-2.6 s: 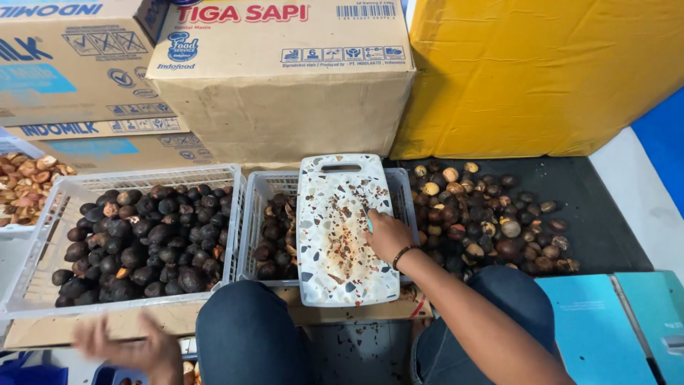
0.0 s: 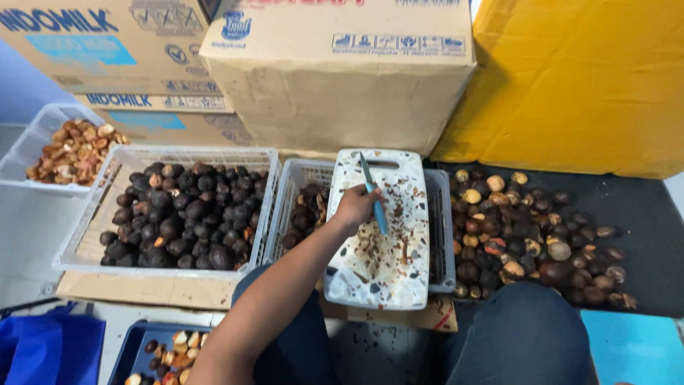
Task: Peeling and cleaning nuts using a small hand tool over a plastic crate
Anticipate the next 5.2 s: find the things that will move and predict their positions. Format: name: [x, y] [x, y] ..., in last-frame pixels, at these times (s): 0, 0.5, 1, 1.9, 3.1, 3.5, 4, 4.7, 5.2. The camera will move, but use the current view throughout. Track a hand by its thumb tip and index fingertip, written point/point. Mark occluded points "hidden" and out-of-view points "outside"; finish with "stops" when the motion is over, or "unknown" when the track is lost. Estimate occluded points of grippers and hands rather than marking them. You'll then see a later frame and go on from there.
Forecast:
small teal knife: [373, 195] [371, 195] [386, 200] [509, 166] [459, 197] [441, 203] [433, 195] [424, 187] [407, 206]
brown nut with pale flesh: hidden hidden hidden hidden [426, 184] [411, 180] [403, 183] [393, 200] [393, 206]
left hand: [385, 189]/[382, 195] [383, 190]/[380, 196] [397, 195]/[393, 195] [372, 192]/[368, 177] [415, 207]/[419, 167] [408, 193]/[409, 162] [412, 199]/[409, 167] [397, 214]/[395, 192] [397, 220]/[391, 198]

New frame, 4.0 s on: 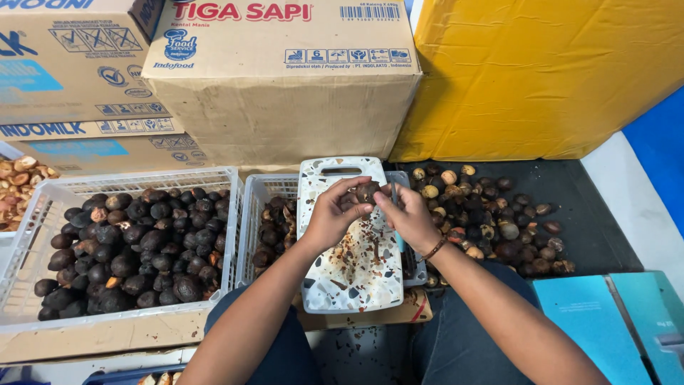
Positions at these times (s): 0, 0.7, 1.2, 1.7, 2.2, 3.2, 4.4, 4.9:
small teal knife: [395, 201] [386, 193] [372, 213] [369, 212] [366, 211] [358, 212] [363, 218] [363, 218]
brown nut with pale flesh: [367, 192] [357, 208] [359, 214] [358, 214] [356, 213] stops
left hand: [377, 208]/[370, 177] [364, 222]/[359, 201] [364, 227]/[355, 206] [364, 228]/[354, 209] [364, 226]/[354, 208] [361, 228]/[355, 208] stops
right hand: [376, 194]/[378, 197] [390, 199]/[386, 208] [376, 227]/[372, 212] [377, 229]/[373, 216] [375, 224]/[371, 217] [371, 228]/[361, 224] [373, 243]/[366, 224] [376, 246]/[367, 224]

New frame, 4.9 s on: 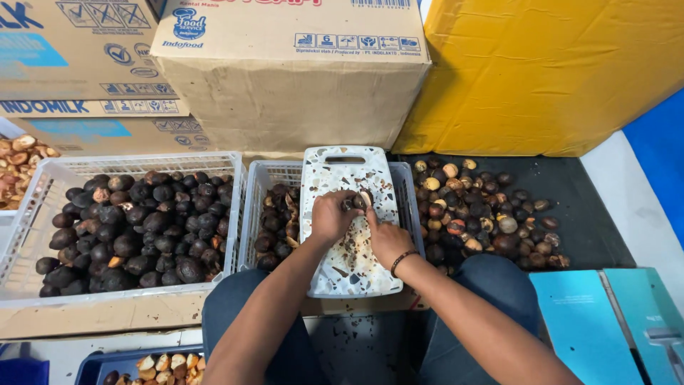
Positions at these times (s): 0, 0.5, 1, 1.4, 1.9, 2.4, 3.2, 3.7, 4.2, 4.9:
small teal knife: [366, 205] [366, 205] [392, 174] [404, 170] [417, 183] [422, 179] [417, 197] [419, 195] [414, 200] [405, 220]
brown nut with pale flesh: [354, 202] [352, 200] [355, 174] [372, 185] [370, 185] [370, 184] [374, 192] [379, 193] [380, 199] [373, 202]
left hand: [360, 214]/[356, 196] [357, 208]/[357, 195] [351, 190]/[346, 162] [368, 198]/[366, 171] [366, 192]/[370, 168] [369, 198]/[367, 167] [363, 197]/[374, 176] [376, 204]/[377, 172] [385, 222]/[377, 178] [370, 212]/[375, 184]
right hand: [378, 233]/[369, 211] [373, 234]/[373, 213] [392, 198]/[390, 186] [379, 189]/[384, 173] [376, 186]/[384, 176] [429, 186]/[390, 181] [385, 195]/[390, 180] [394, 195]/[396, 177] [389, 202]/[393, 182] [379, 215]/[394, 205]

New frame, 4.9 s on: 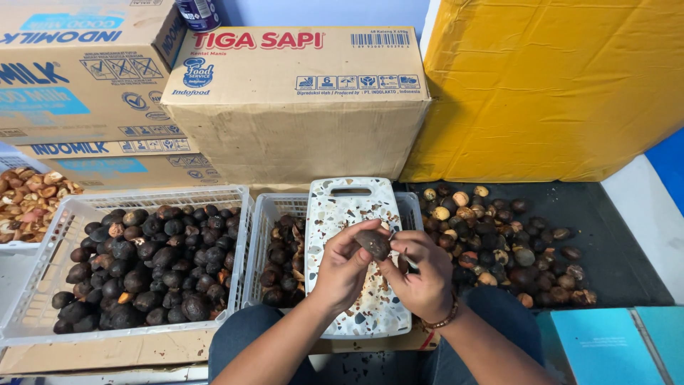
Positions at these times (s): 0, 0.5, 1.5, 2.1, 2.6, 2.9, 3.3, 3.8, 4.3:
small teal knife: [407, 263] [409, 257] [411, 253] [414, 255] [410, 251] [411, 251] [414, 250] [411, 252] [407, 248]
brown nut with pale flesh: [373, 244] [363, 234] stops
left hand: [370, 255]/[376, 224] [361, 238]/[371, 209] [350, 256]/[368, 199] [364, 252]/[378, 227] [362, 255]/[374, 211] [360, 257]/[374, 217] [369, 249]/[376, 220] [368, 247]/[373, 230] [369, 248]/[375, 228]
right hand: [380, 257]/[395, 247] [413, 267]/[391, 229] [387, 261]/[390, 240] [381, 259]/[388, 238] [384, 253]/[388, 233] stops

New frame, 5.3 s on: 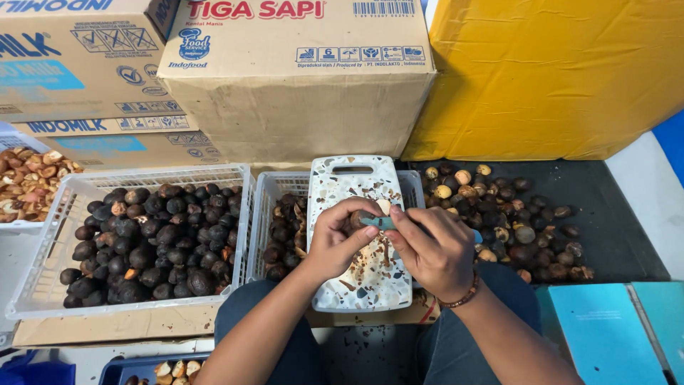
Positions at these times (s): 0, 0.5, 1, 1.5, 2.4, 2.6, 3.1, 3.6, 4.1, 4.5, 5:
brown nut with pale flesh: [362, 220] [365, 213] [362, 216] [364, 215] [365, 213] [367, 210] [375, 211] [364, 204] [364, 217] stops
left hand: [381, 229]/[379, 213] [382, 230]/[370, 186] [381, 224]/[377, 209] [374, 228]/[367, 201] [379, 230]/[359, 179] [374, 229]/[362, 192] [387, 231]/[371, 180] [353, 213]/[361, 180] [369, 228]/[372, 199] [366, 233]/[368, 199] [363, 227]/[373, 203]
right hand: [389, 230]/[390, 212] [391, 224]/[391, 208] [390, 227]/[389, 208] [390, 230]/[389, 213] [393, 225]/[391, 208] [392, 225]/[393, 208] [398, 215]/[399, 202] [388, 227]/[390, 212] [386, 231]/[389, 218] stops

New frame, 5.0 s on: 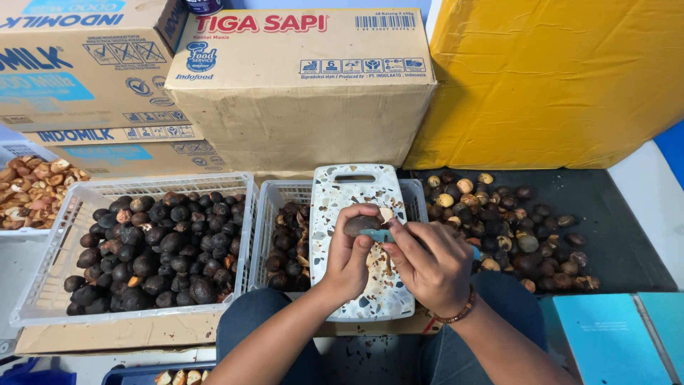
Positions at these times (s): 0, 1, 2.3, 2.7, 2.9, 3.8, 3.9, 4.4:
left hand: [365, 235]/[375, 212] [353, 221]/[377, 200] [376, 238]/[381, 217] [379, 239]/[383, 226] [378, 240]/[382, 224] [376, 235]/[378, 219] [375, 234]/[379, 220] [374, 239]/[373, 214]

